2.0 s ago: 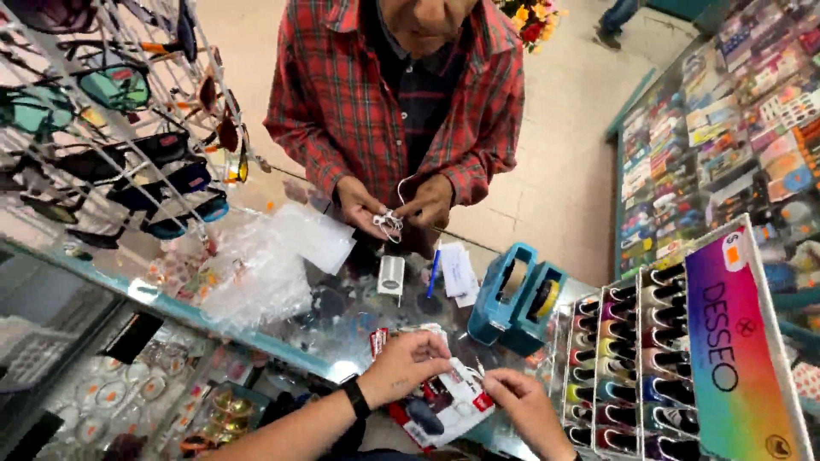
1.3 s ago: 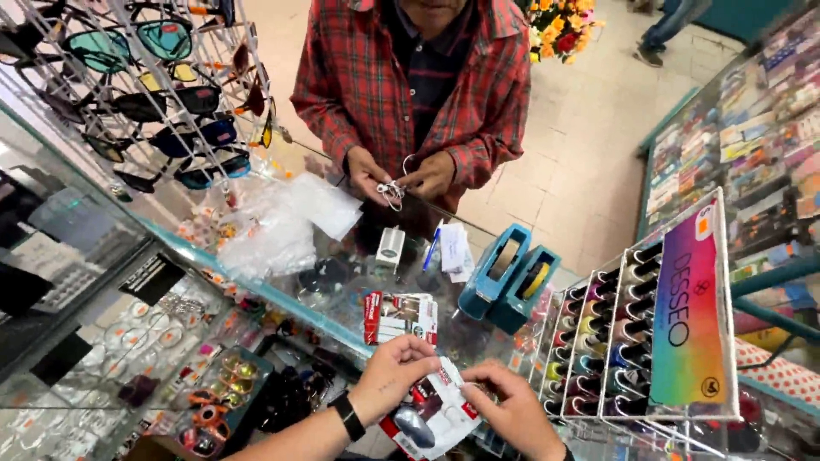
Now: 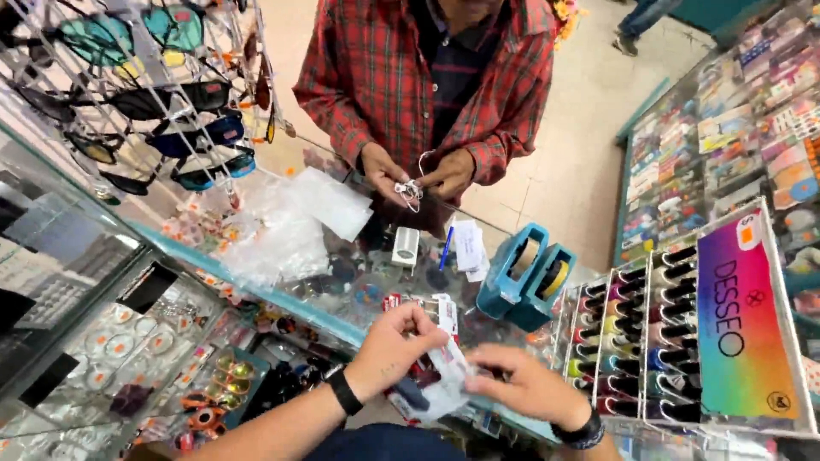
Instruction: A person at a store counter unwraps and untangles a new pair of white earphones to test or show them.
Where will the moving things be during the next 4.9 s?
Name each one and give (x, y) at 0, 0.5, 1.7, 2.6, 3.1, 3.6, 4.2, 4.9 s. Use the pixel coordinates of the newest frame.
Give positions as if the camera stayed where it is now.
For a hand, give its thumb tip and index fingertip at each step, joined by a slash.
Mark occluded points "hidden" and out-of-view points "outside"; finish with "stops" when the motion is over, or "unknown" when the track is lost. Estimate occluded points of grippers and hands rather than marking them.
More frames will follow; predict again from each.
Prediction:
red and white earphone packet: (430, 382) (449, 332) (433, 327) (371, 304) (366, 288) stops
coiled new white earphones: hidden (491, 329) hidden (438, 303) (435, 311) (428, 296) (436, 303) (453, 314)
left hand: (445, 333)/(423, 338) (446, 301)/(423, 303) (463, 309)/(445, 306) (397, 279)/(397, 273) (393, 293)/(395, 292) (422, 286)/(429, 286) (432, 291)/(438, 291) (447, 295)/(458, 295)
right hand: (465, 382)/(445, 368) (506, 338)/(497, 326) (461, 342)/(460, 309) (451, 306)/(461, 301) (452, 310)/(455, 303) (451, 302)/(452, 290) (431, 301)/(438, 288) (455, 315)/(450, 319)

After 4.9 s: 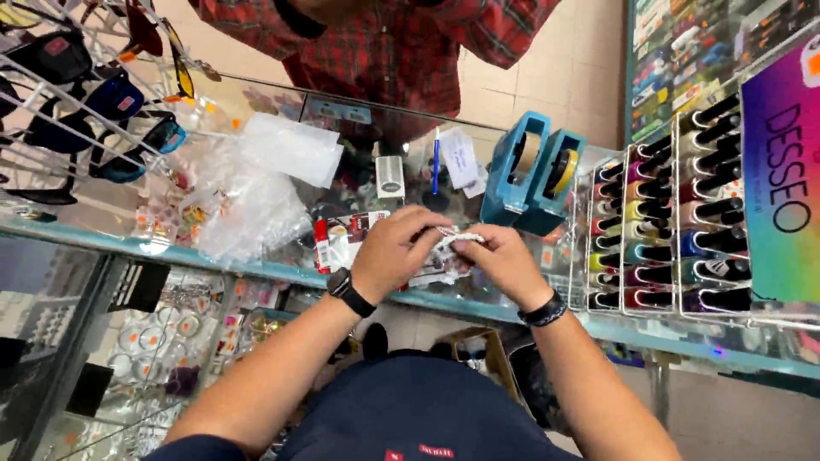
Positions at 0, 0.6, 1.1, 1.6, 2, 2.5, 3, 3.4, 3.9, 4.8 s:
coiled new white earphones: (451, 243) (452, 250) (453, 236) (437, 243) (431, 230) (414, 207) (412, 178) (422, 174) (427, 181) (442, 140)
left hand: (439, 226)/(452, 222) (437, 205)/(444, 196) (438, 255)/(434, 268) (419, 248)/(423, 253) (378, 239)/(381, 240) (355, 226)/(365, 216) (337, 205)/(349, 175) (340, 183)/(347, 166) (343, 192)/(353, 179) (363, 199)/(364, 182)
right hand: (454, 242)/(450, 248) (474, 253)/(467, 273) (475, 221)/(466, 228) (449, 223)/(438, 223) (444, 207)/(432, 206) (421, 183)/(423, 186) (426, 164)/(429, 170) (439, 157)/(437, 167) (448, 161)/(445, 164) (452, 251)/(458, 250)

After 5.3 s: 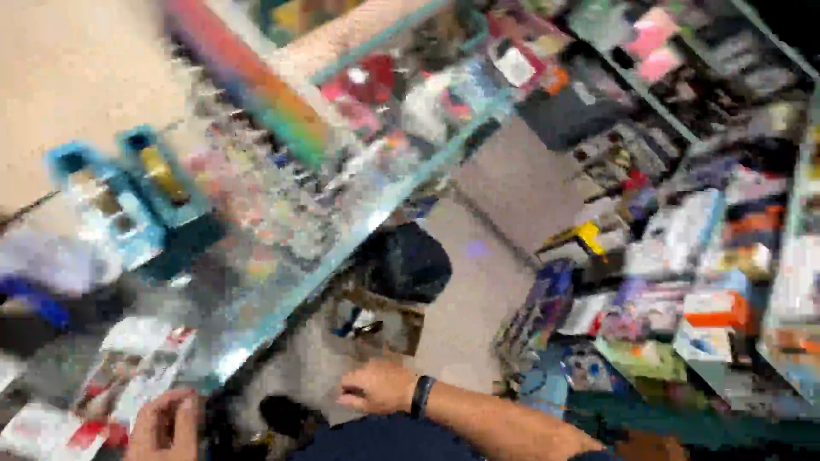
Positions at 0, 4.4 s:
left hand: (189, 394)/(190, 385) (573, 93)/(568, 97)
right hand: (339, 399)/(343, 399) (588, 3)/(586, 10)

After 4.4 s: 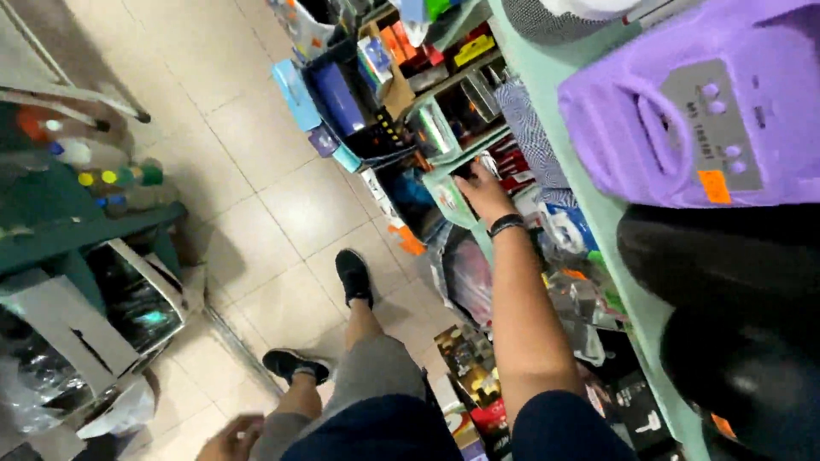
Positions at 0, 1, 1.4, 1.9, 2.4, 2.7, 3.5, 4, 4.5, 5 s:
left hand: (261, 424)/(263, 413) (454, 240)/(437, 186) (449, 242)/(434, 198) (430, 217)/(430, 200) (400, 202)/(413, 194) (397, 204)/(411, 198) (407, 205)/(417, 199) (394, 226)/(405, 212) stops
right hand: (453, 175)/(471, 165) (426, 181)/(446, 172) (444, 199)/(450, 176) (467, 193)/(454, 184) (464, 210)/(457, 182) (462, 205)/(453, 203) (422, 236)/(431, 222) (455, 216)/(462, 198) (468, 200)/(480, 188) (471, 201)/(491, 179)

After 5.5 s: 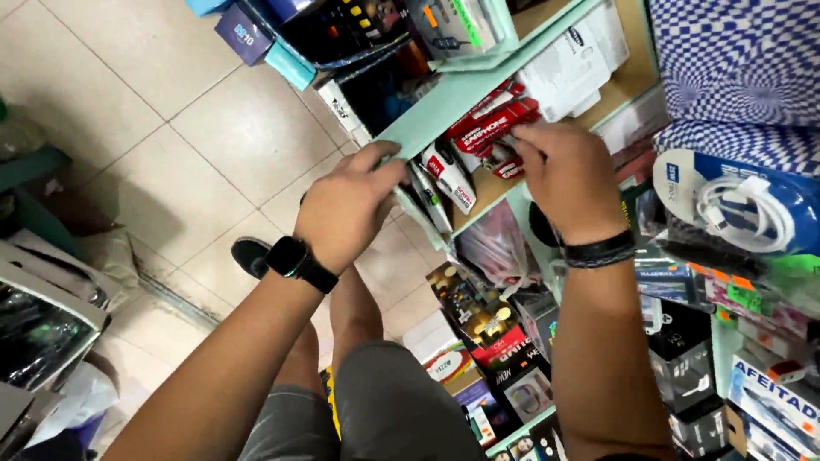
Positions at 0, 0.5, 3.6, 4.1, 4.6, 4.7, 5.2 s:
left hand: (392, 202)/(400, 183) (397, 203)/(403, 183) outside unknown
right hand: (515, 140)/(512, 132) (500, 179)/(514, 150) unknown

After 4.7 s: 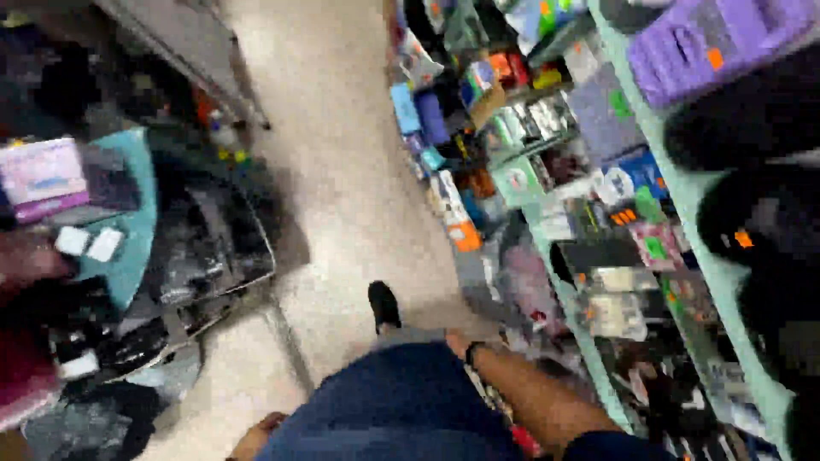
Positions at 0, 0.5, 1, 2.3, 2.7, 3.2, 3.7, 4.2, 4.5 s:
long pale green cardboard box of earphone packets: (541, 172) (541, 172) (541, 172) (541, 172) (541, 172) (545, 178) (527, 184) (521, 187) (516, 190)
left hand: (286, 433)/(290, 423) (288, 370)/(286, 371) (267, 334)/(262, 333) (526, 184)/(540, 166) (527, 192)/(527, 177) (523, 194)/(523, 177) (490, 207)/(491, 195) (484, 190)/(496, 175) (495, 159)/(511, 140)
right hand: (426, 333)/(422, 334) (443, 394)/(444, 400) (417, 438)/(413, 433) (485, 302)/(489, 292) (483, 234)/(493, 227) (506, 210)/(520, 214) (486, 216)/(527, 215) (474, 223)/(490, 222) (463, 231)/(476, 231)

